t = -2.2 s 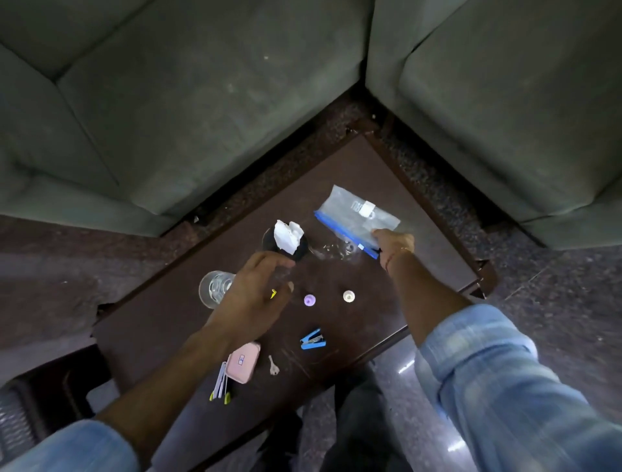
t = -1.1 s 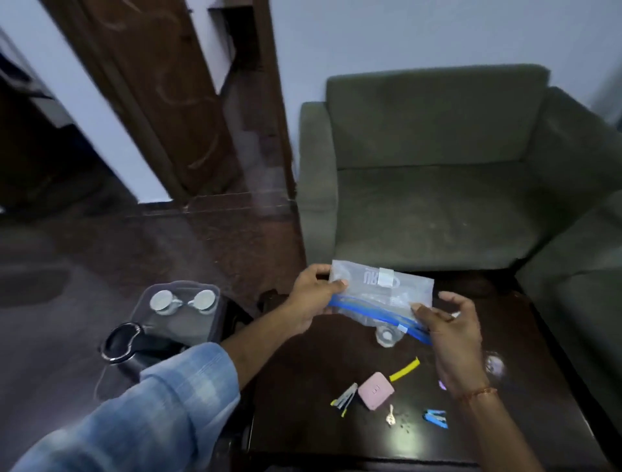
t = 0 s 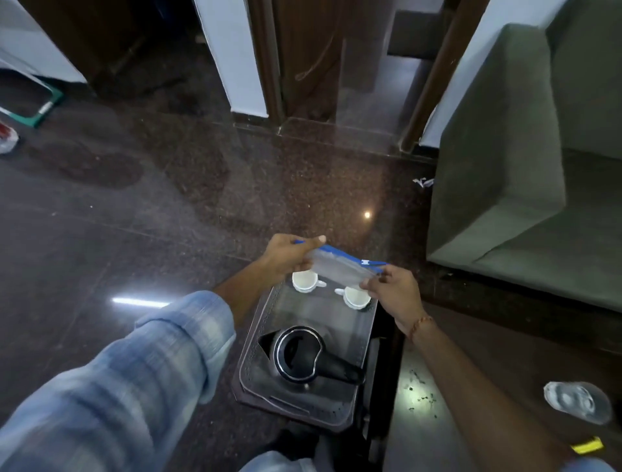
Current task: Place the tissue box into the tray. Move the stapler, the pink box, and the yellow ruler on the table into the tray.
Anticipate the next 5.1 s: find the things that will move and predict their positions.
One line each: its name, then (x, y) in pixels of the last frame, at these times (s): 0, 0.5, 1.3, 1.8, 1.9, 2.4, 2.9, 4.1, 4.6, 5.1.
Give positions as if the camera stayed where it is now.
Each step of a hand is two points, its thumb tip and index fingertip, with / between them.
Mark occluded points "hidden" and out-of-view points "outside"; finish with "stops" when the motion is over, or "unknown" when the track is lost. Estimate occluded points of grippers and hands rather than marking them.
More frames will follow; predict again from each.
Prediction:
pink box: (543, 465) (543, 465) (543, 465) (543, 465) (543, 465) (543, 465) (543, 465) (539, 466) outside (464, 365)
bunch of pens: (499, 456) (499, 456) (499, 456) (499, 456) (499, 456) (499, 456) (499, 456) (512, 458) (586, 466) (419, 336)
left hand: (324, 241)/(313, 248) (309, 259)/(311, 252) (310, 266)/(313, 249) (407, 300)/(425, 285) (456, 335)/(474, 317) outside outside outside/(501, 450) outside/(570, 459) (399, 338)/(408, 328)
right hand: (362, 288)/(365, 282) (361, 272)/(360, 272) (357, 286)/(365, 270) (507, 389)/(532, 376) (569, 432)/(595, 419) outside outside outside/(558, 449) outside (462, 400)/(493, 358)

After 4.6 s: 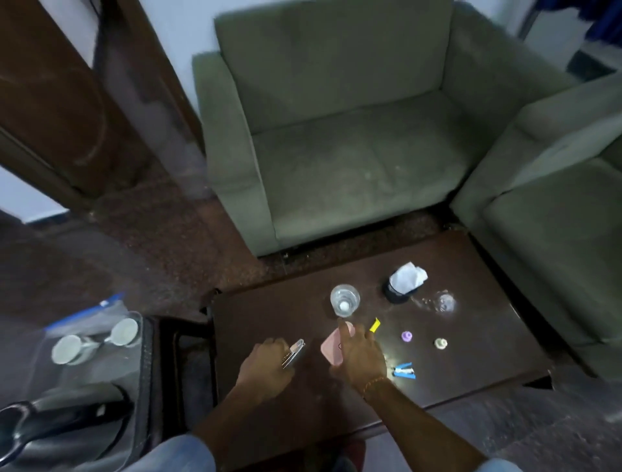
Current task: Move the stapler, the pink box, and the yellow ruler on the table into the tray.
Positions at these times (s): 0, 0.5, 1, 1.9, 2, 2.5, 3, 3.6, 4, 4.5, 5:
pink box: (336, 345) (165, 340) (102, 352) (118, 368) (122, 363) stops
bunch of pens: (293, 353) (75, 347) (29, 375) (46, 385) (32, 389) stops
left hand: (289, 366)/(285, 356) (52, 361)/(76, 345) (6, 384)/(39, 371) (48, 379)/(54, 367) (35, 365)/(49, 352) (102, 314)/(118, 298) (283, 378)/(293, 358) (374, 341)/(378, 330) (376, 352)/(373, 345) (370, 345)/(363, 331) (364, 342)/(365, 336)
right hand: (333, 370)/(342, 320) (127, 377)/(170, 322) (39, 379)/(101, 341) (80, 375)/(110, 363) (93, 368)/(113, 369) (224, 391)/(235, 387) (392, 448)/(403, 452) (479, 378)/(484, 377) (440, 355)/(444, 348) (409, 342)/(402, 325) (418, 340)/(413, 332)

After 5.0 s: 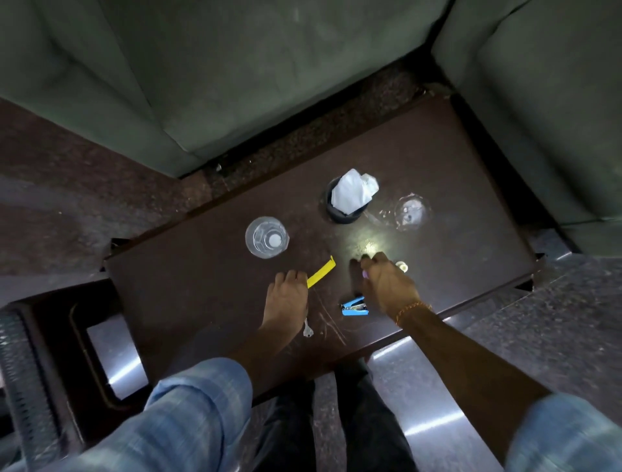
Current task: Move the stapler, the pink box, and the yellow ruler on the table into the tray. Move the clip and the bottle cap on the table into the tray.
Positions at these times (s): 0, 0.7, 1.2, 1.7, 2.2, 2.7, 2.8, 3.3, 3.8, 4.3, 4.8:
yellow plastic strip: (321, 272) (182, 321) outside outside outside outside outside outside outside stops
small purple bottle: (365, 274) (299, 320) outside outside outside outside outside outside stops
left hand: (299, 288)/(302, 278) (121, 379)/(129, 353) outside outside outside outside outside outside outside outside outside
right hand: (369, 276)/(364, 264) (300, 346)/(299, 338) outside outside outside outside outside outside outside outside outside

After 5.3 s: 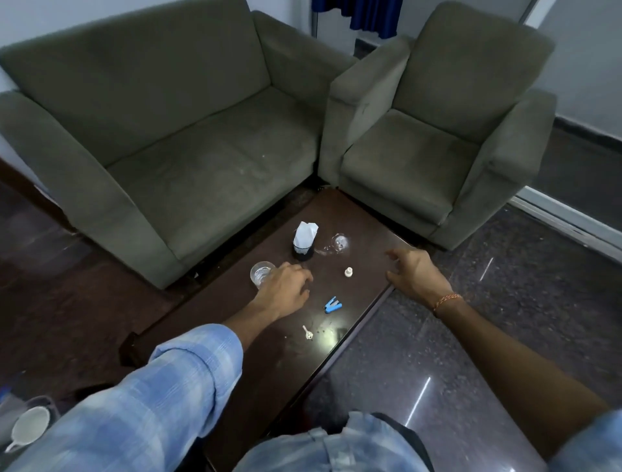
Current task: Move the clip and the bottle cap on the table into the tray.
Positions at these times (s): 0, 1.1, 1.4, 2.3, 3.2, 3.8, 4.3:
small cream bottle: (348, 272) (348, 273) (352, 277) (318, 233) (23, 421) outside outside
small blue stapler: (332, 305) (340, 306) (338, 308) (253, 247) outside outside outside
left hand: (308, 289)/(310, 278) (337, 306)/(332, 294) (335, 307)/(331, 299) (247, 253)/(250, 233) outside outside outside
right hand: (390, 273)/(387, 254) (350, 277)/(345, 273) (352, 274)/(349, 272) (321, 237)/(315, 230) (21, 442)/(4, 431) outside outside

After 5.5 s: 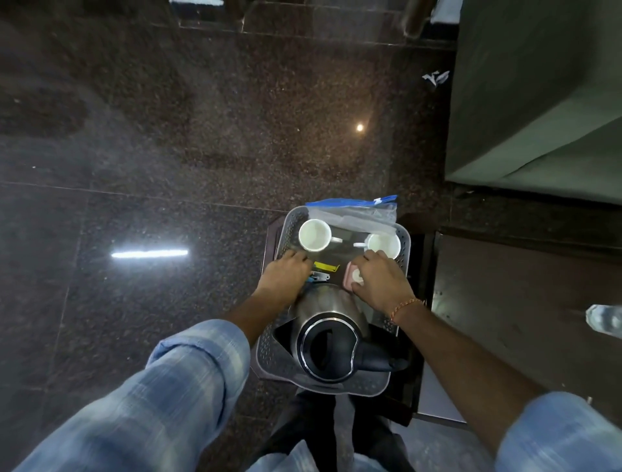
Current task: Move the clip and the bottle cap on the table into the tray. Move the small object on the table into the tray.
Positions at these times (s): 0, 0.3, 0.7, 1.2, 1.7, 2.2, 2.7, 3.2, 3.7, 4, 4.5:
small silver key: (595, 411) (595, 411) (595, 411) (595, 411) (595, 411) (595, 411) (594, 409) outside outside outside outside
left hand: (301, 274)/(308, 262) (295, 271)/(311, 253) (404, 212)/(415, 203) outside outside outside (587, 422)/(588, 407) (582, 417)/(579, 400) outside outside outside
right hand: (354, 283)/(356, 265) (382, 280)/(381, 256) (566, 300)/(569, 257) outside outside outside (598, 417)/(599, 421) (595, 420)/(587, 418) outside outside outside

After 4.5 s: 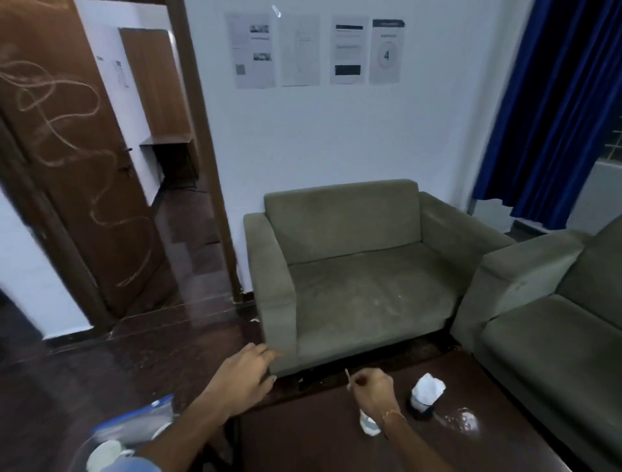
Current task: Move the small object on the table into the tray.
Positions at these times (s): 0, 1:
left hand: (276, 373)/(283, 348) outside
right hand: (354, 388)/(347, 391) (133, 462)/(127, 470)

